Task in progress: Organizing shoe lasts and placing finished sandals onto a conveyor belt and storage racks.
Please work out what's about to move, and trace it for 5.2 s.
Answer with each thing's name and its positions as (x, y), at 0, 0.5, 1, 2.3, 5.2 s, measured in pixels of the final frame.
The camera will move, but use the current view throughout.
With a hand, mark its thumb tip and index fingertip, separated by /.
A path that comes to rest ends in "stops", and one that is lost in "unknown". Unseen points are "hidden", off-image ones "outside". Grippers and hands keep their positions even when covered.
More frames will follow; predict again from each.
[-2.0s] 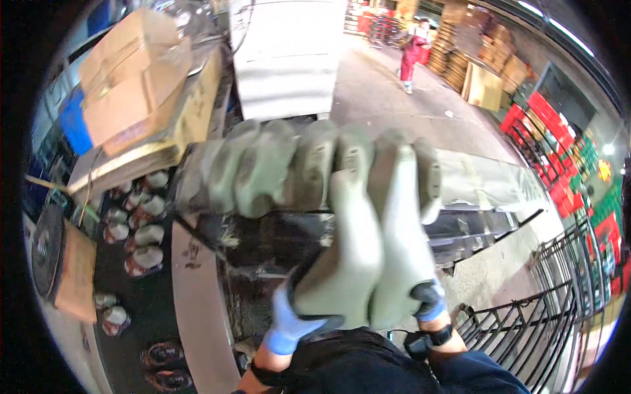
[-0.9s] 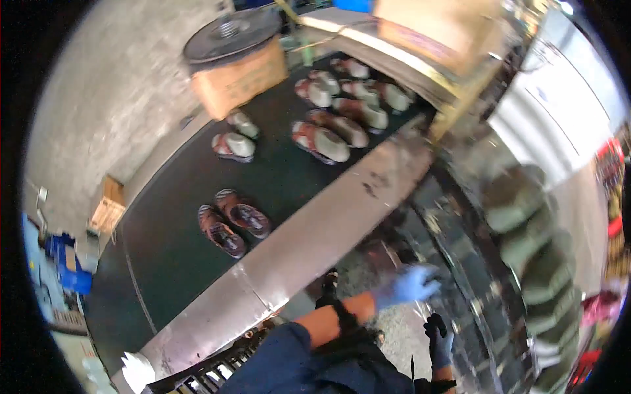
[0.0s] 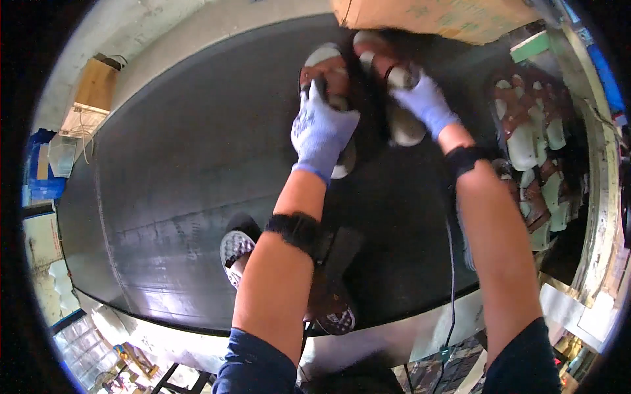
green shoe last: (333, 123) (369, 327) outside hidden hidden
green shoe last: (400, 106) (404, 313) outside hidden hidden
brown sandal: (325, 79) (349, 257) (335, 239) (335, 239) hidden
brown sandal: (381, 61) (400, 247) (382, 237) (382, 237) hidden
left hand: (348, 114)/(314, 82) (374, 357)/(358, 329) outside outside outside
right hand: (389, 91)/(406, 66) (400, 356)/(412, 330) outside outside (431, 327)/(428, 323)

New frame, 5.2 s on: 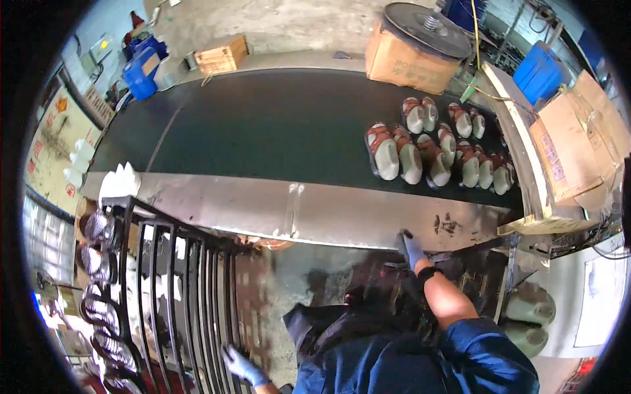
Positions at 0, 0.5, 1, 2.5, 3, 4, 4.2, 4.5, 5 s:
green shoe last: (385, 158) (369, 155) (351, 142) (478, 281) stops
green shoe last: (410, 161) (410, 161) (386, 157) (474, 305) stops
green shoe last: (415, 118) (415, 118) (415, 118) (415, 118) (415, 118) (415, 118) (383, 105) (376, 109) (325, 168)
green shoe last: (430, 115) (430, 115) (430, 115) (430, 115) (430, 115) (430, 115) (430, 115) (402, 120) (359, 167)
brown sandal: (380, 144) (369, 138) (357, 124) (336, 145) (273, 187) hidden hidden hidden hidden
brown sandal: (403, 145) (403, 145) (385, 138) (360, 158) (302, 191) hidden hidden hidden hidden
brown sandal: (411, 109) (411, 109) (411, 109) (411, 109) (411, 109) (411, 109) (382, 96) (382, 93) (328, 148)
brown sandal: (428, 106) (428, 106) (428, 106) (428, 106) (428, 106) (428, 106) (428, 106) (402, 100) (356, 146)
left hand: (231, 348)/(226, 344) (347, 172)/(336, 157) (356, 151)/(346, 132) (356, 184)/(337, 168) (279, 203)/(273, 201) (365, 143)/(355, 128) (391, 117)/(377, 102) (381, 103)/(375, 92) (330, 182)/(317, 161)
right hand: (399, 232)/(397, 235) (371, 161)/(383, 153) (380, 159)/(397, 151) (409, 304)/(413, 298) (406, 279)/(404, 275) (423, 209)/(424, 205) (409, 135)/(417, 127) (394, 105)/(403, 99) (350, 177)/(364, 157)

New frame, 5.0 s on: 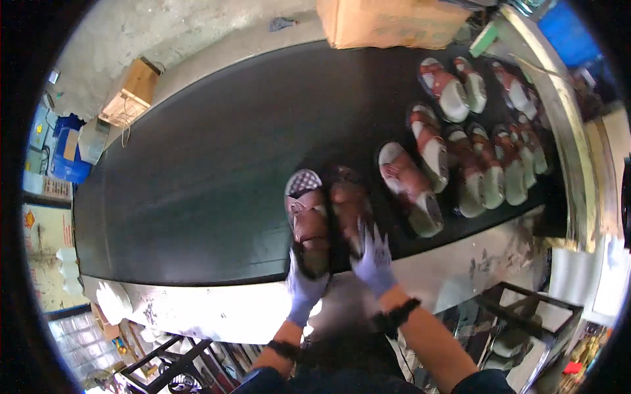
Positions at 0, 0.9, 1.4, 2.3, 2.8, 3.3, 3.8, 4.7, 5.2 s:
green shoe last: (314, 256) (483, 392) hidden hidden (490, 386) (490, 386) hidden hidden hidden
green shoe last: (363, 241) outside hidden hidden outside outside hidden hidden hidden
green shoe last: (421, 209) (397, 204) (382, 201) (386, 346) outside outside hidden hidden hidden
green shoe last: (434, 158) (434, 158) (434, 158) (423, 362) outside outside hidden hidden hidden
brown sandal: (307, 215) (272, 227) (272, 227) (272, 227) (272, 227) (272, 227) (248, 221) outside hidden
brown sandal: (350, 205) (313, 225) (313, 225) (313, 225) (313, 225) (313, 225) (283, 217) outside hidden
brown sandal: (405, 182) (405, 182) (376, 171) (342, 217) (342, 217) (342, 217) (336, 210) outside hidden
brown sandal: (426, 133) (426, 133) (426, 133) (426, 133) (426, 133) (426, 133) (374, 188) outside hidden
left hand: (327, 268)/(298, 241) outside/(493, 388) (402, 208)/(383, 176) (377, 369)/(377, 349) outside (390, 356)/(394, 339) (272, 230)/(266, 230) outside outside
right hand: (353, 254)/(368, 218) outside (442, 256)/(465, 233) (417, 374)/(419, 360) outside (423, 391)/(431, 381) (354, 211)/(368, 212) outside outside

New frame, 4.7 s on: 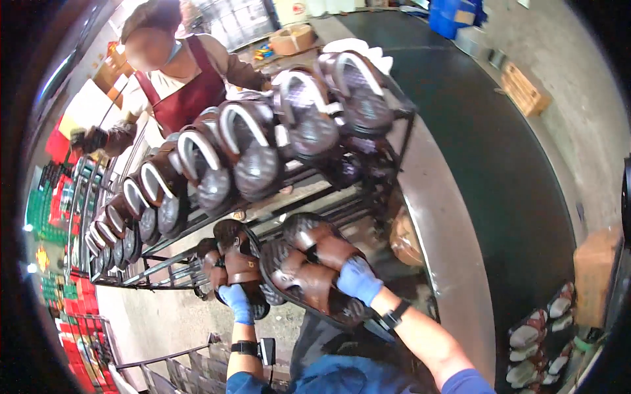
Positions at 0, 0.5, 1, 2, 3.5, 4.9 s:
green shoe last: hidden hidden (520, 325) (505, 269) hidden hidden
green shoe last: (520, 357) (520, 357) (520, 357) (509, 298) hidden hidden
green shoe last: (560, 310) (560, 310) (560, 310) (560, 310) hidden (495, 293)
green shoe last: (562, 326) (562, 326) (562, 326) (562, 326) hidden (489, 321)
brown sandal: hidden hidden (533, 314) (515, 260) (504, 226) (504, 226)
brown sandal: (530, 347) (530, 347) (530, 347) (520, 286) (509, 251) (509, 251)
brown sandal: (565, 299) (565, 299) (565, 299) (565, 299) hidden (514, 281)
brown sandal: (570, 318) (570, 318) (570, 318) (570, 318) hidden (515, 303)
left hand: (234, 278)/(227, 268) (227, 236)/(217, 233) (462, 280)/(470, 266) (499, 281)/(510, 255) outside (498, 305)/(509, 279)
right hand: (335, 273)/(339, 270) (315, 210)/(319, 195) (520, 323)/(532, 330) (504, 293)/(518, 302) outside (497, 319)/(512, 326)

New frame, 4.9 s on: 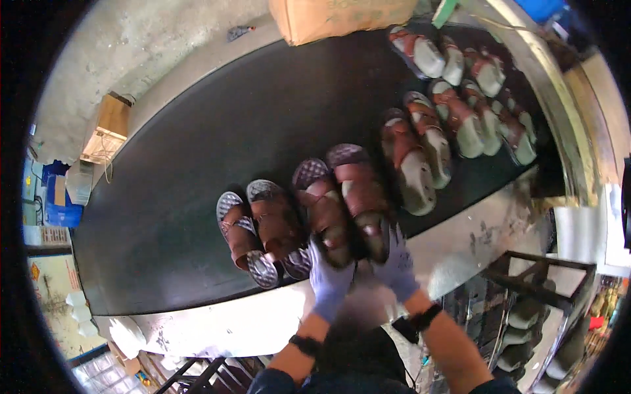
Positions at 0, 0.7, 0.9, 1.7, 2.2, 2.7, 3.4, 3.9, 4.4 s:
green shoe last: (333, 251) outside outside hidden hidden hidden hidden hidden hidden
green shoe last: (379, 239) outside outside hidden hidden hidden hidden hidden hidden
brown sandal: (245, 238) (245, 238) (245, 238) (245, 238) (218, 239) (281, 380) outside hidden hidden
brown sandal: (277, 227) (277, 227) (277, 227) (277, 227) (249, 229) (293, 364) outside hidden hidden
brown sandal: (320, 204) (300, 204) (300, 204) (300, 204) (302, 213) (327, 302) outside hidden hidden
brown sandal: (359, 189) (336, 182) (336, 182) (336, 182) (342, 185) (344, 267) outside hidden hidden
left hand: (351, 257)/(313, 232) outside outside (374, 359)/(369, 344) (244, 238)/(239, 240) (305, 373)/(303, 374) outside outside (370, 365)/(356, 356)
right hand: (374, 253)/(394, 218) outside outside (418, 383)/(419, 375) (322, 222)/(340, 211) (372, 305)/(372, 296) outside outside (429, 297)/(426, 290)

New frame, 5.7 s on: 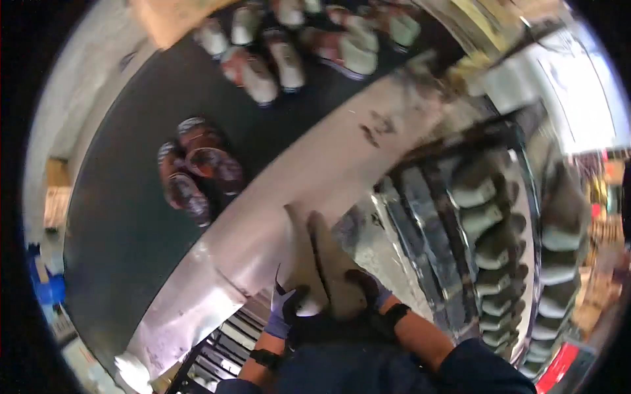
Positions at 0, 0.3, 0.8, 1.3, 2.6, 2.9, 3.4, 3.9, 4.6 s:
green shoe last: (302, 266) (423, 235) hidden hidden (435, 209) stops
green shoe last: (336, 268) (432, 258) hidden hidden (441, 228) stops
green shoe last: (257, 81) (257, 81) (257, 81) (251, 88) (438, 284) (453, 254) stops
green shoe last: (287, 65) (287, 65) (287, 65) (291, 76) (445, 295) hidden hidden hidden (455, 271)
green shoe last: (212, 37) (212, 37) (212, 37) (212, 37) (212, 37) (212, 37) (212, 37) (172, 66) (366, 284)
green shoe last: (246, 24) (246, 24) (246, 24) (246, 24) (246, 24) (246, 24) (246, 24) (227, 71) (397, 279)
brown sandal: (241, 67) (241, 67) (241, 67) (216, 52) (175, 192) stops
brown sandal: (278, 46) (278, 46) (278, 46) (282, 53) (218, 165) stops
brown sandal: (230, 22) (230, 22) (230, 22) (230, 22) (230, 22) (230, 22) (230, 22) (173, 56) (248, 154)
brown sandal: (280, 5) (280, 5) (280, 5) (280, 5) (280, 5) (280, 5) (280, 5) (198, 46) (274, 122)
left hand: (297, 290)/(289, 274) (410, 234)/(410, 223) (396, 194)/(393, 174) (267, 91)/(242, 76) (432, 276)/(432, 270) (435, 263)/(432, 256) (215, 60)/(191, 55) (199, 81)/(178, 75) (370, 300)/(366, 287)
right hand: (344, 280)/(341, 265) (437, 257)/(431, 249) (424, 237)/(430, 226) (280, 81)/(293, 53) (437, 297)/(444, 287) (446, 287)/(447, 283) (257, 73)/(269, 58) (221, 73)/(229, 50) (394, 301)/(391, 291)

